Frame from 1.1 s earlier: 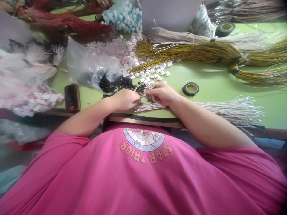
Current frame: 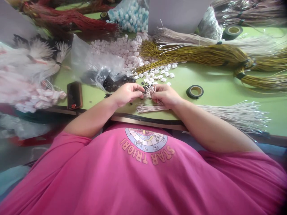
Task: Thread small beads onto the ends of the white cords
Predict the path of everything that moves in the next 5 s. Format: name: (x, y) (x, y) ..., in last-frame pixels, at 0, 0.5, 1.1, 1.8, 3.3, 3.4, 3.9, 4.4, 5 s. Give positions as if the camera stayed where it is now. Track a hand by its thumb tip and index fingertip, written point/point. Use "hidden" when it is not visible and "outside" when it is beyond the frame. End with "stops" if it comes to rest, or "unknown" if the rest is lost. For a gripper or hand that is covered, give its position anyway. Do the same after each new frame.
left hand: (143, 95)/(144, 92) (141, 93)/(147, 89) (144, 95)/(144, 91) (146, 96)/(145, 91) (146, 96)/(146, 93) (147, 98)/(147, 95) (143, 96)/(144, 94) (139, 91)/(139, 90) (140, 94)/(143, 91)

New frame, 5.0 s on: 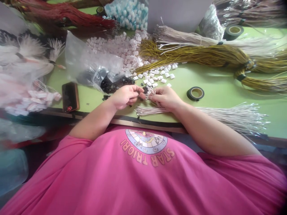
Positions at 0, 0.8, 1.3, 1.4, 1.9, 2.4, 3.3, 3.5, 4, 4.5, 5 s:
left hand: (139, 96)/(142, 93) (146, 93)/(145, 93) (148, 97)/(145, 94) (147, 97)/(146, 94) (146, 97)/(147, 94) (135, 96)/(136, 91) (145, 95)/(145, 91) (145, 96)/(144, 92) (143, 94)/(147, 90) (147, 98)/(145, 94) (147, 98)/(146, 94)

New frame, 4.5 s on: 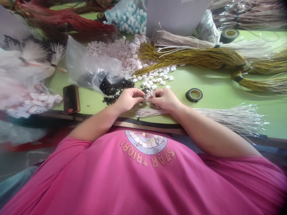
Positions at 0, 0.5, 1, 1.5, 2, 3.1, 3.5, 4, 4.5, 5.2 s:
left hand: (146, 100)/(144, 96) (146, 100)/(146, 96) (148, 101)/(148, 97) (136, 98)/(140, 92) (141, 97)/(140, 95) (146, 99)/(147, 96) (147, 101)/(146, 97) (146, 100)/(147, 98) (147, 101)/(147, 98) (149, 102)/(149, 101)

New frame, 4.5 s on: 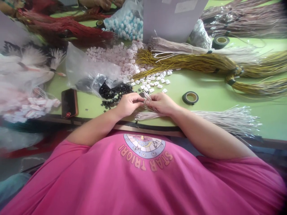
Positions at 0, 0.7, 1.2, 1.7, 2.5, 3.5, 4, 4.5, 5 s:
left hand: (144, 104)/(144, 101) (146, 105)/(146, 104) (140, 102)/(141, 100) (138, 124)/(138, 124) (143, 102)/(144, 97) (143, 103)/(141, 100) (146, 104)/(144, 102) (124, 95)/(127, 86) (118, 91)/(122, 87)
right hand: (145, 102)/(150, 106) (146, 103)/(152, 106) (147, 103)/(145, 101) (148, 102)/(150, 104) (146, 103)/(147, 104) (147, 103)/(147, 104) (145, 103)/(147, 105) (147, 102)/(147, 102) (147, 101)/(147, 102)

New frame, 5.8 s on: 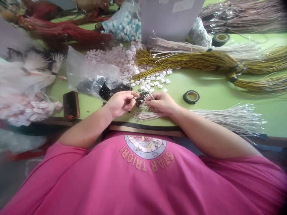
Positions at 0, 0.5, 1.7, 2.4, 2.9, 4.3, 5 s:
left hand: (134, 98)/(138, 96) (141, 95)/(139, 99) (143, 100)/(142, 98) (145, 100)/(142, 98) (143, 99)/(142, 98) (143, 96)/(140, 100) (144, 102)/(142, 100)

